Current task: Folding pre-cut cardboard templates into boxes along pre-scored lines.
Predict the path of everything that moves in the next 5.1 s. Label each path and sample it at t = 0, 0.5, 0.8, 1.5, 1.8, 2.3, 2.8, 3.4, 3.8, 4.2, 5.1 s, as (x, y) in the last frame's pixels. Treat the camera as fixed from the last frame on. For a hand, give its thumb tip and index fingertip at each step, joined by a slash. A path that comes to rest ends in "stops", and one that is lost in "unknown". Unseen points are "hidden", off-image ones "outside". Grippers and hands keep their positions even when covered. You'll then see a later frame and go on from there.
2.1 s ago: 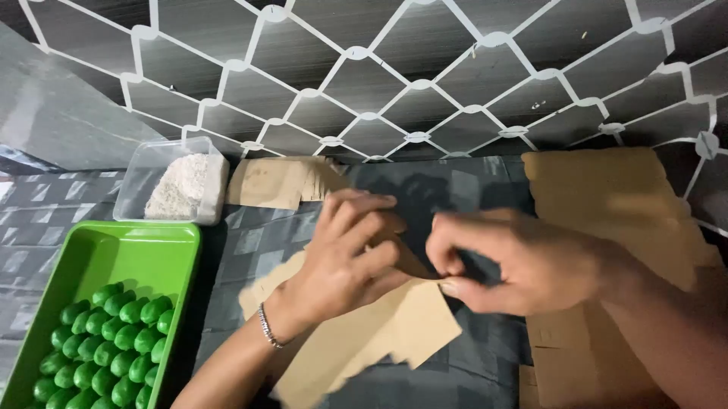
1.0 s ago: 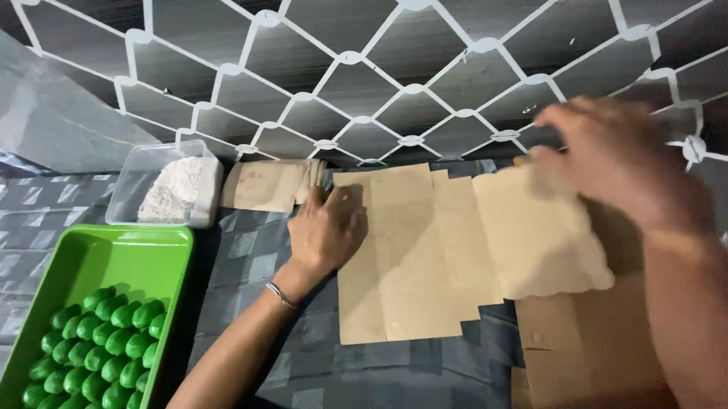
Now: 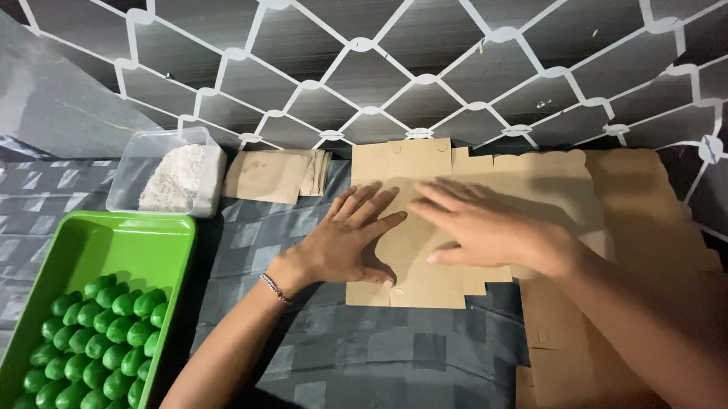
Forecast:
left hand: (392, 291)/(403, 216) (356, 316)/(383, 231) (355, 310)/(381, 236) (358, 229)/(378, 203) (364, 228)/(380, 207) (370, 252)/(375, 207) (361, 260)/(382, 207) (363, 258)/(379, 214) (352, 256)/(379, 211) (351, 256)/(381, 211) (363, 258)/(380, 214)
right hand: (430, 258)/(413, 207) (404, 293)/(387, 264) (402, 302)/(393, 285) (414, 298)/(404, 291) (409, 296)/(394, 288) (397, 266)/(384, 265) (399, 261)/(386, 265) (398, 260)/(382, 262) stops

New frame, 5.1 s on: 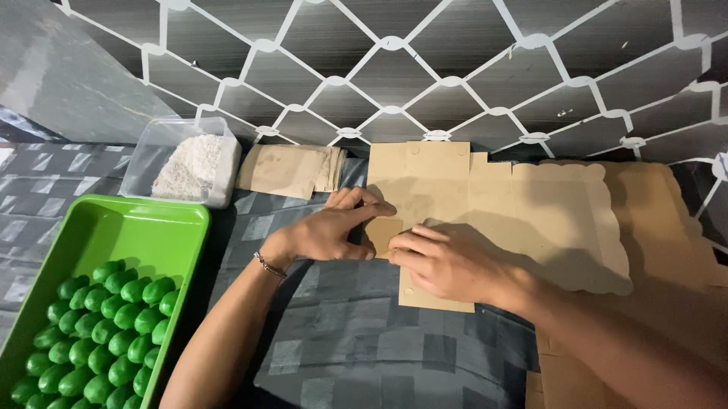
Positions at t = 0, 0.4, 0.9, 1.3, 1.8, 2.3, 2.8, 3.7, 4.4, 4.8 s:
left hand: (377, 257)/(396, 214) (369, 255)/(394, 215) (370, 254)/(394, 218) (369, 256)/(392, 216) (364, 252)/(394, 209) (364, 255)/(393, 213) (365, 249)/(394, 213) (364, 248)/(395, 210) (379, 257)/(394, 213) (380, 249)/(394, 214)
right hand: (408, 262)/(391, 263) (415, 231)/(406, 208) (437, 206)/(440, 168) (401, 270)/(378, 247) (404, 271)/(388, 261) (414, 257)/(394, 260) (416, 254)/(399, 259) (418, 251)/(392, 256) stops

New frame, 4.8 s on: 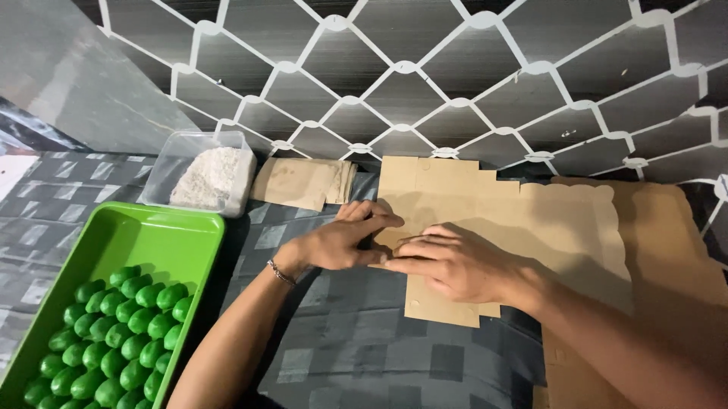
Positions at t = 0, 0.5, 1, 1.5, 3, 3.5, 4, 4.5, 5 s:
right hand: (424, 266)/(396, 268) (425, 266)/(404, 270) (426, 265)/(401, 269) (426, 266)/(410, 271) (426, 264)/(427, 272) (426, 264)/(425, 272) (424, 264)/(413, 270) (423, 264)/(392, 265) (425, 267)/(404, 270)

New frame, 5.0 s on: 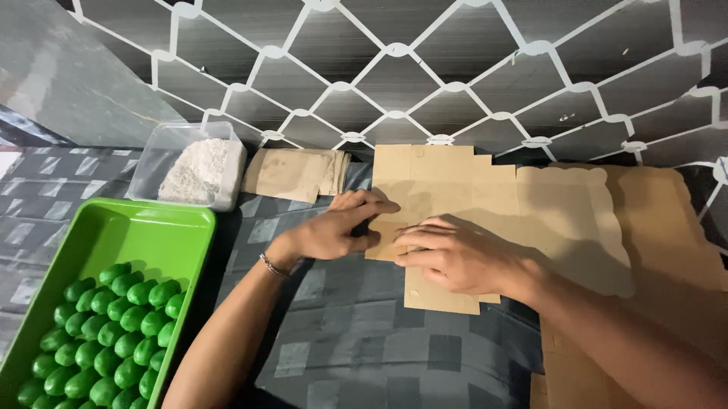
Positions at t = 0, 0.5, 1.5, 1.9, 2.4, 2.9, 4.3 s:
left hand: (380, 241)/(398, 212) (382, 259)/(400, 212) (382, 260)/(399, 205) (381, 261)/(400, 205) (373, 254)/(398, 205) (383, 257)/(398, 204) (381, 260)/(397, 214)

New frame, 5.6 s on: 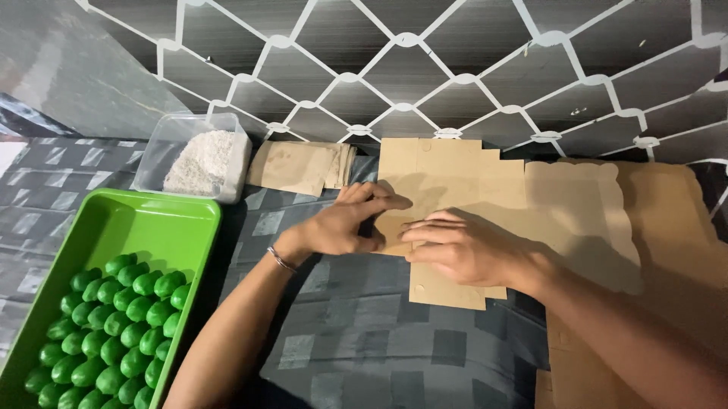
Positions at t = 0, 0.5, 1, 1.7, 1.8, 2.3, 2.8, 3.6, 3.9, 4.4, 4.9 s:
left hand: (387, 250)/(409, 203) (367, 211)/(405, 191) (388, 273)/(407, 206) (384, 283)/(406, 217) (383, 285)/(407, 217) (385, 283)/(408, 218) (384, 277)/(422, 211) (383, 275)/(417, 241) (386, 274)/(426, 241) (390, 278)/(431, 260) (389, 281)/(429, 259)
right hand: (429, 249)/(409, 257) (430, 235)/(402, 222) (420, 292)/(398, 275) (441, 248)/(436, 242) (443, 246)/(443, 248) (451, 228)/(451, 248) (464, 240)/(450, 211) (469, 240)/(463, 216) (459, 253)/(462, 246) (462, 256)/(471, 245) (460, 257)/(467, 242)

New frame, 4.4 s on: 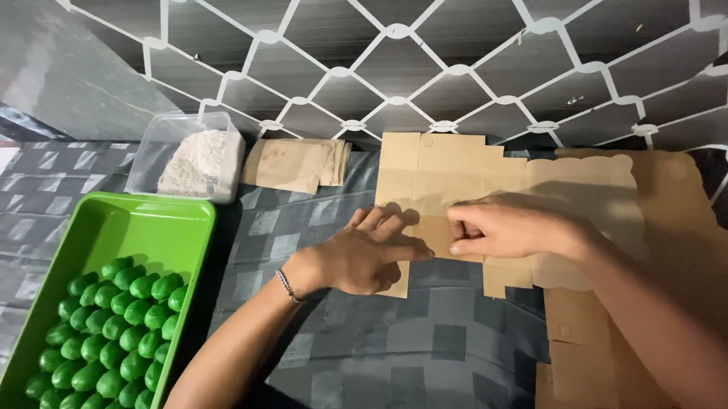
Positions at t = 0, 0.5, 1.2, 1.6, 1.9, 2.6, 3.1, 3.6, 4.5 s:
left hand: (387, 274)/(427, 255) (386, 278)/(426, 254) (391, 276)/(440, 239) (391, 274)/(428, 250) (387, 272)/(429, 253) (392, 276)/(437, 255) (387, 280)/(436, 253) (386, 272)/(428, 256) (378, 276)/(423, 253)
right hand: (459, 250)/(468, 239) (457, 251)/(463, 236) (447, 252)/(462, 237) (456, 255)/(470, 238) (457, 256)/(468, 236) (462, 259)/(465, 237) (449, 254)/(462, 236) (458, 260)/(466, 239) (440, 251)/(461, 235)

